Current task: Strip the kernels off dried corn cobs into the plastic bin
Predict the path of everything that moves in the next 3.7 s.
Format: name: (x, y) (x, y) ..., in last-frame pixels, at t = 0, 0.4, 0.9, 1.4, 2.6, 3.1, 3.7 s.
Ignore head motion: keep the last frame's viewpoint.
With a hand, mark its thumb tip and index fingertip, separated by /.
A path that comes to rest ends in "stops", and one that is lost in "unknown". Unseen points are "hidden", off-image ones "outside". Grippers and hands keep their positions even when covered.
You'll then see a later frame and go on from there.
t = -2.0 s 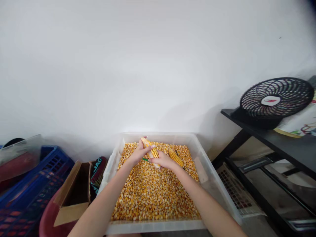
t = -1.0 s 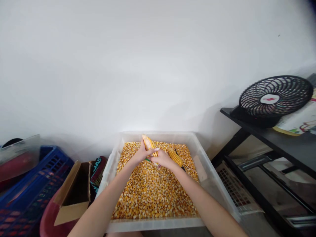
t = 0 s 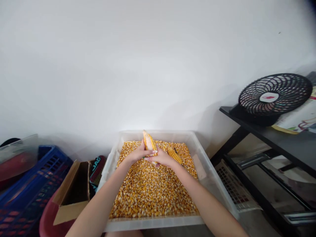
partly shelled corn cob: (151, 145) (145, 150) (145, 150) (143, 150) (141, 151) stops
left hand: (154, 152)/(152, 139) (147, 139)/(149, 142) (148, 140)/(146, 140) (146, 139)/(145, 140) (139, 138)/(142, 142) (138, 138)/(141, 142) (138, 140)/(139, 143)
right hand: (146, 159)/(148, 150) (148, 155)/(143, 150) (144, 159)/(145, 146) (145, 161)/(141, 151) (141, 162)/(141, 147) stops

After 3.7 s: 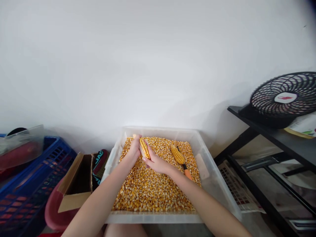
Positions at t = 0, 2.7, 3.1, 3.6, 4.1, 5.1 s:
right hand: (143, 159)/(146, 143) (148, 148)/(147, 142) (159, 143)/(155, 140) (157, 141)/(157, 139) (154, 144)/(151, 141) (148, 152)/(147, 141)

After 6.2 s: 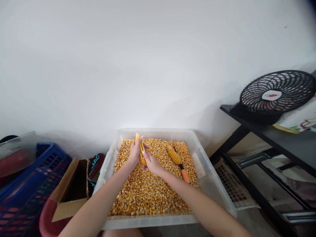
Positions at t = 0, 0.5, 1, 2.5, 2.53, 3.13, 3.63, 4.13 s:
partly shelled corn cob: (141, 151) (144, 151) (144, 153) (148, 157) (148, 157) (149, 157) stops
left hand: (143, 138)/(143, 141) (146, 138)/(150, 143) (146, 140)/(149, 144) (146, 142)/(149, 146) (146, 142)/(149, 145) (148, 141)/(153, 145) (149, 141)/(155, 144) (151, 142)/(157, 143)
right hand: (144, 153)/(142, 147) (144, 151)/(141, 147) (146, 152)/(141, 150) (150, 148)/(143, 150) (150, 147)/(143, 150) (150, 145)/(144, 146) (151, 144)/(145, 145) (153, 143)/(146, 144)

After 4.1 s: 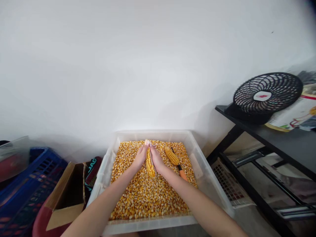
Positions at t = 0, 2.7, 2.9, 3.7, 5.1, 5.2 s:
partly shelled corn cob: (149, 159) (148, 161) (148, 162) (143, 161) (138, 153) (138, 153)
right hand: (150, 145)/(144, 146) (150, 148)/(145, 148) (150, 148)/(147, 151) (149, 149)/(149, 153) (141, 154)/(136, 159) (141, 154)/(136, 159)

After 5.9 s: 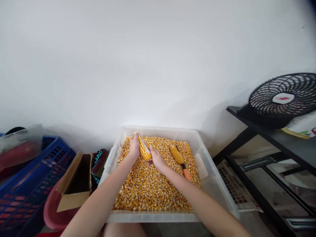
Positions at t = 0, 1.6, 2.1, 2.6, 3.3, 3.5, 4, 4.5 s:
partly shelled corn cob: (143, 148) (141, 147) (141, 147) (140, 145) (154, 141) (157, 148) (160, 148) (161, 150)
left hand: (138, 132)/(141, 137) (135, 135)/(140, 139) (135, 136)/(139, 139) (132, 135)/(138, 137) (150, 139)/(157, 136) (158, 142)/(165, 149) (165, 156)/(167, 152) (167, 161)/(167, 151)
right hand: (150, 146)/(143, 151) (147, 149)/(143, 144) (146, 149)/(143, 145) (152, 143)/(143, 144) (164, 136)/(166, 132) (164, 137)/(168, 129) (164, 136)/(161, 134) (165, 136)/(157, 138)

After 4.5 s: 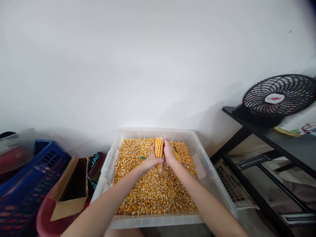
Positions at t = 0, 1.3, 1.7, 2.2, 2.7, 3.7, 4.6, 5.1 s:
partly shelled corn cob: (159, 152) (149, 157) (149, 161) (147, 157) (144, 155) (143, 152) (139, 150) (137, 149)
left hand: (165, 162)/(165, 152) (148, 141)/(149, 144) (148, 145)/(149, 147) (144, 141)/(146, 143) (142, 140)/(144, 142) (139, 137)/(141, 141) unknown
right hand: (163, 137)/(155, 140) (150, 146)/(142, 148) (151, 148)/(142, 155) (149, 146)/(140, 152) (147, 147)/(138, 152) (149, 145)/(140, 152) unknown

